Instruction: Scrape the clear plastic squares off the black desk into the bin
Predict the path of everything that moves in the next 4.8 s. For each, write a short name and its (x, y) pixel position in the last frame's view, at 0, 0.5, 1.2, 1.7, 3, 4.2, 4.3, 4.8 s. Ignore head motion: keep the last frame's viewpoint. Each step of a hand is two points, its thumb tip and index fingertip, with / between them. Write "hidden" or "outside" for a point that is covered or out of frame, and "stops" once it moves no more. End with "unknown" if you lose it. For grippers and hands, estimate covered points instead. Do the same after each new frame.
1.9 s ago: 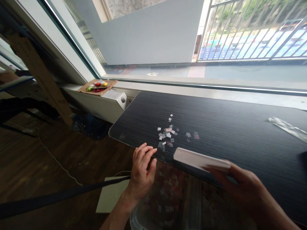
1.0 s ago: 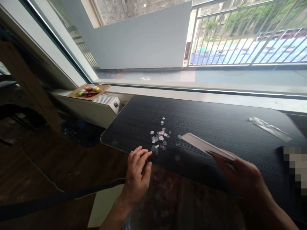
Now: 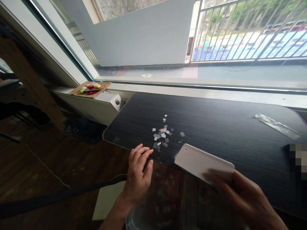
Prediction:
pale pink plastic scraper: (204, 164) (208, 164) (205, 164) (201, 169) (199, 161) (206, 152) (208, 147) (203, 145)
clear plastic square: (184, 145) (177, 157) (176, 156) hidden hidden hidden hidden hidden
clear plastic square: (182, 134) (182, 134) (182, 134) (182, 134) (182, 134) (182, 134) (182, 134) (178, 146)
right hand: (212, 175)/(207, 171) (215, 175)/(211, 171) (213, 174)/(209, 170) (211, 179)/(207, 176) (206, 170)/(203, 167) (215, 158)/(207, 155) (216, 154)/(208, 150) (214, 156)/(206, 152)

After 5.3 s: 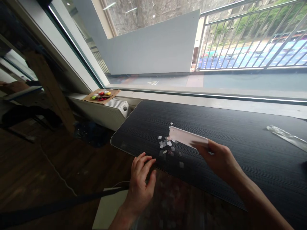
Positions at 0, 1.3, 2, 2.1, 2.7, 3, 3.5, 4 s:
pale pink plastic scraper: (189, 138) (234, 151) (259, 181) (259, 183) (267, 198) (247, 161) (258, 174) (253, 182)
whitish plastic square: hidden (201, 151) (224, 195) (224, 195) (231, 207) hidden hidden hidden
whitish plastic square: hidden (196, 153) (196, 153) (196, 153) (196, 153) (196, 153) (223, 187) (225, 194)
left hand: (151, 170)/(156, 162) (156, 169)/(159, 161) stops
right hand: (195, 146)/(189, 146) (241, 162)/(233, 159) (282, 193)/(268, 190) (281, 194)/(266, 191) (295, 210)/(275, 205) (262, 173)/(250, 170) (275, 182)/(262, 181) (274, 189)/(258, 184)

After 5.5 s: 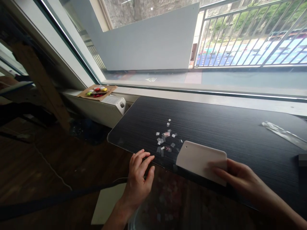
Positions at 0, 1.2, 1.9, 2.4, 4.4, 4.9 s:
pale pink plastic scraper: (202, 162) (190, 143) (170, 130) (183, 143) hidden hidden
right hand: (213, 166)/(205, 164) (196, 151)/(192, 150) (178, 136)/(177, 140) (192, 150)/(188, 152) unknown

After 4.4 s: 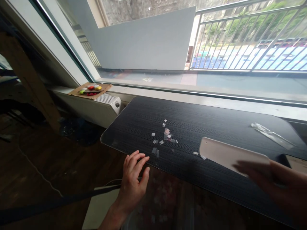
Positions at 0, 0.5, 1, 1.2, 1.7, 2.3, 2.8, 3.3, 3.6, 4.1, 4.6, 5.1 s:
pale pink plastic scraper: hidden hidden (262, 183) (274, 182) (259, 182) (269, 198) (259, 196) (253, 189) (250, 188) (240, 170) (233, 174) (229, 177)
whitish plastic square: (196, 153) (196, 153) (212, 175) (215, 177) (215, 177) (215, 177) (215, 177) (215, 177) (215, 177) (215, 179) hidden hidden
whitish plastic square: hidden (213, 170) (213, 170) (213, 170) (214, 179) (217, 193) (213, 191) (209, 190) hidden hidden hidden hidden
left hand: (145, 167)/(149, 159) (149, 166)/(154, 159) (152, 168)/(156, 159) (152, 168)/(157, 159) (153, 169)/(157, 160) (153, 169)/(157, 160) (153, 168)/(157, 160) (152, 168)/(156, 160) stops

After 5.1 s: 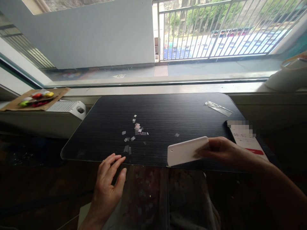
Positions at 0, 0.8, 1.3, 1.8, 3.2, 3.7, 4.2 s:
pale pink plastic scraper: (188, 151) (202, 146) (206, 156) (201, 133) (146, 146) (147, 145) (184, 151)
clear plastic square: (127, 149) (127, 149) (127, 149) (127, 149) (126, 151) (129, 154) (131, 157)
left hand: (122, 169)/(126, 159) (124, 168)/(127, 158) (124, 168)/(127, 159) (123, 167)/(126, 158) (116, 170)/(119, 160) (113, 171)/(117, 161) (117, 169)/(121, 159)
right hand: (196, 153)/(193, 156) (213, 151)/(208, 151) (217, 159)/(211, 159) (204, 143)/(201, 140) (153, 147)/(152, 151) (151, 144)/(150, 147) (187, 161)/(185, 158)

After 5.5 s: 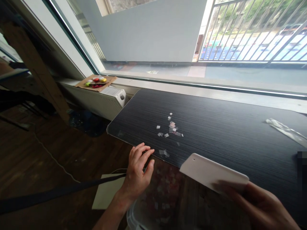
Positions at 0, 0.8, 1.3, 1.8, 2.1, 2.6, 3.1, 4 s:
pale pink plastic scraper: (213, 174) (191, 149) (186, 153) (181, 150) (197, 157) (185, 150) (170, 133) (159, 144)
left hand: (150, 159)/(155, 151) (149, 158)/(154, 150) (148, 159)/(153, 151) (147, 159)/(152, 151) (148, 159)/(153, 152) (145, 159)/(150, 151) (144, 159)/(148, 151) (139, 159)/(144, 152)
right hand: (222, 187)/(213, 183) (197, 156)/(193, 154) (192, 159)/(189, 159) (191, 157)/(186, 158) (204, 165)/(197, 162) (190, 152)/(189, 155) (181, 137)/(186, 138) (175, 137)/(173, 144)

